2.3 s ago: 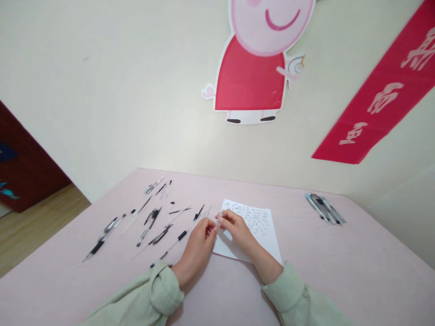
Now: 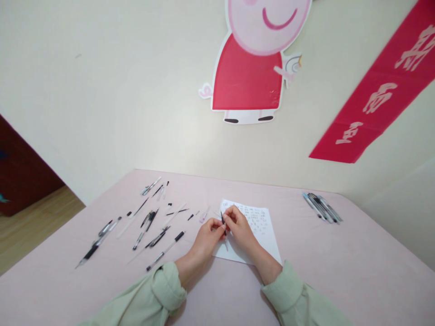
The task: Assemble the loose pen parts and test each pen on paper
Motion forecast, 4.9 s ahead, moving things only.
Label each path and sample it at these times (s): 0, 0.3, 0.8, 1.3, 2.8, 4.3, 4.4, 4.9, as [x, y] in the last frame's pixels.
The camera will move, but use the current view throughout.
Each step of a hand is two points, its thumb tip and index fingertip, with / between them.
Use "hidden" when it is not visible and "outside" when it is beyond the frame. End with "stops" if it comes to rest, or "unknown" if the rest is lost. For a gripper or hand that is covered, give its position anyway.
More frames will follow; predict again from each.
clear pen barrel: [224, 230] [226, 230] [221, 214] hidden [212, 216] [214, 214] [207, 214] [210, 210]
black ink refill: [222, 218] [220, 216] [227, 212] [226, 213] [221, 214] [231, 206] [226, 207] [227, 209]
left hand: [227, 225]/[223, 229] [227, 224]/[224, 228] [211, 218]/[212, 219] [195, 212]/[196, 213] [213, 218]/[217, 219] [211, 219]/[214, 219] [208, 216]/[212, 216] [207, 216]/[210, 213]
right hand: [223, 216]/[225, 218] [222, 220]/[223, 221] [227, 215]/[228, 217] [228, 218]/[226, 218] [225, 218]/[220, 214] [236, 211]/[232, 209] stops

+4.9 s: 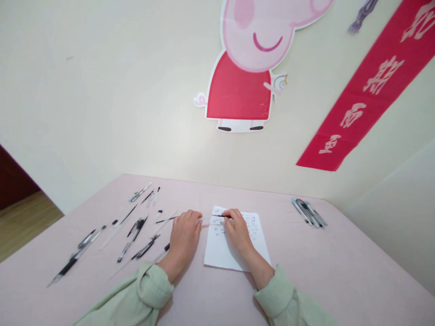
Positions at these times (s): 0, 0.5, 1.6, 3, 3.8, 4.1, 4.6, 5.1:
clear pen barrel: [203, 217] [205, 220] [210, 223] [213, 221] [214, 224] [215, 227] [214, 234] [210, 242]
black ink refill: [220, 216] [216, 219] [214, 221] [217, 220] [224, 221] [222, 221] [219, 230] [217, 239]
left hand: [199, 223]/[202, 221] [202, 224]/[206, 223] [207, 226]/[210, 225] [207, 224]/[208, 225] [210, 227]/[211, 227] [212, 234]/[215, 234] [205, 245]/[206, 247] [201, 247]/[205, 246]
right hand: [228, 220]/[222, 218] [225, 223]/[217, 218] [223, 215]/[224, 222] [224, 213]/[224, 217] [216, 219]/[216, 223] [213, 224]/[215, 226] [225, 213]/[223, 217] [222, 212]/[216, 212]

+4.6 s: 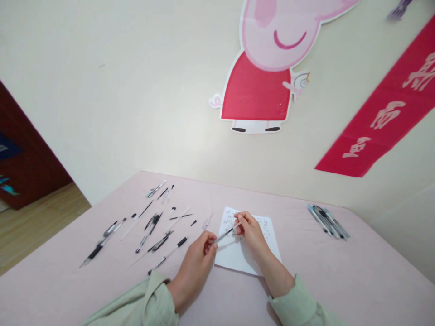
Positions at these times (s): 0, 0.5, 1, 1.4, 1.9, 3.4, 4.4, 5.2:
black ink refill: [230, 231] [229, 240] stops
clear pen cap: [208, 220] [208, 220] [212, 223] [229, 217] [210, 218] [225, 231] stops
small black pen plug: [194, 223] [194, 223] [194, 222] [194, 222] [199, 218] [219, 229] stops
left hand: [216, 245]/[217, 246] [212, 246]/[216, 246] [204, 233]/[206, 233] [194, 224]/[193, 222] [197, 219]/[199, 220] [218, 231]/[222, 231] [221, 230]/[222, 229] [220, 224]/[219, 224]
right hand: [237, 215]/[234, 218] [234, 213]/[227, 213] [215, 220]/[212, 220] [238, 221]/[235, 220] [215, 221]/[211, 218] [228, 233]/[225, 234] [228, 232]/[226, 233] [226, 230]/[224, 229]

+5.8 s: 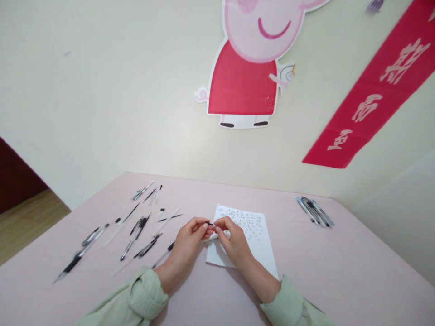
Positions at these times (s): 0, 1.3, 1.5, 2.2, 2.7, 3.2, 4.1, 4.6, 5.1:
clear pen cap: [215, 226] [215, 227] [215, 227] [214, 228] [232, 216] [217, 228] [219, 227] [227, 219] [227, 217]
small black pen plug: [210, 224] [212, 225] [212, 225] [212, 227] [233, 212] [214, 226] [214, 228] [208, 220] [208, 220]
left hand: [211, 223]/[210, 222] [213, 227]/[214, 228] [213, 227]/[214, 231] [213, 230]/[217, 231] [212, 242]/[217, 234] [215, 227]/[213, 227] [214, 227]/[211, 228] [207, 219]/[204, 219] [208, 219]/[204, 220]
right hand: [217, 228]/[214, 228] [217, 228]/[215, 230] [216, 228]/[215, 230] [217, 229]/[213, 228] [235, 215]/[232, 213] [218, 228]/[213, 227] [216, 230]/[213, 220] [236, 222]/[233, 220] [229, 215]/[228, 207]

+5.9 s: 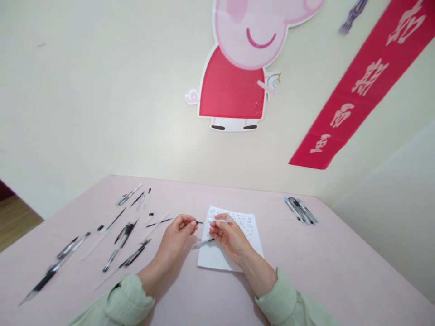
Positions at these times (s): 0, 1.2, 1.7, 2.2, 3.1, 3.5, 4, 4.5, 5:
clear pen barrel: [204, 243] [204, 243] [204, 243] [202, 231] [199, 227] [203, 229] stops
black ink refill: [209, 240] [209, 240] [209, 240] [207, 228] [203, 226] [206, 228] stops
clear pen cap: [213, 220] [208, 228] [218, 218] [224, 218] [214, 226] [214, 228] [216, 230] stops
small black pen plug: [199, 222] [202, 225] [218, 214] [222, 213] hidden hidden [220, 230] stops
left hand: [197, 221]/[195, 222] [200, 224]/[199, 224] [202, 232]/[205, 226] [197, 233]/[200, 233] [193, 229]/[198, 228] [196, 231]/[200, 231] stops
right hand: [216, 221]/[218, 218] [207, 230]/[207, 227] [218, 219]/[218, 216] [224, 218]/[222, 216] [217, 228]/[210, 225] [214, 230]/[207, 227] [214, 231]/[208, 226] [211, 231]/[209, 229] [210, 233]/[209, 233]

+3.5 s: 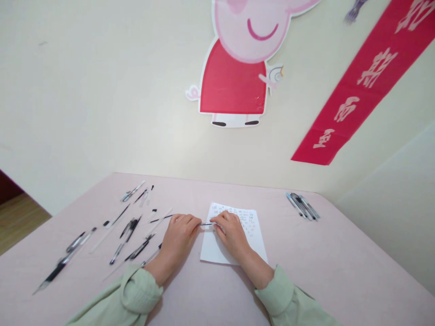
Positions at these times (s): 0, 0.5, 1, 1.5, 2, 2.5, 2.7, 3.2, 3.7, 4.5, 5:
black ink refill: [208, 224] [208, 224] [210, 225] [210, 226] [208, 221] [212, 222] [214, 221] [213, 222] [215, 220] stops
clear pen cap: [216, 224] [218, 225] [219, 226] [219, 228] [220, 224] [224, 220] [225, 220] [224, 221] [225, 217] stops
small black pen plug: hidden [222, 225] [223, 227] [222, 228] [225, 225] [230, 218] hidden hidden hidden hidden hidden
left hand: [198, 227]/[202, 226] [198, 227]/[202, 226] [198, 227]/[202, 226] [198, 227]/[202, 227] [195, 222]/[199, 216] [196, 225]/[198, 228] [196, 224]/[198, 227] [196, 226]/[197, 228] [200, 228]/[201, 232] [201, 229]/[199, 233] [203, 231]/[199, 237]
right hand: [216, 226]/[209, 223] [216, 226]/[210, 221] [213, 226]/[211, 225] [212, 228]/[211, 228] [215, 223]/[214, 228] [223, 223]/[222, 219] [224, 218]/[226, 224] [224, 216]/[228, 224] [225, 217]/[224, 215] stops

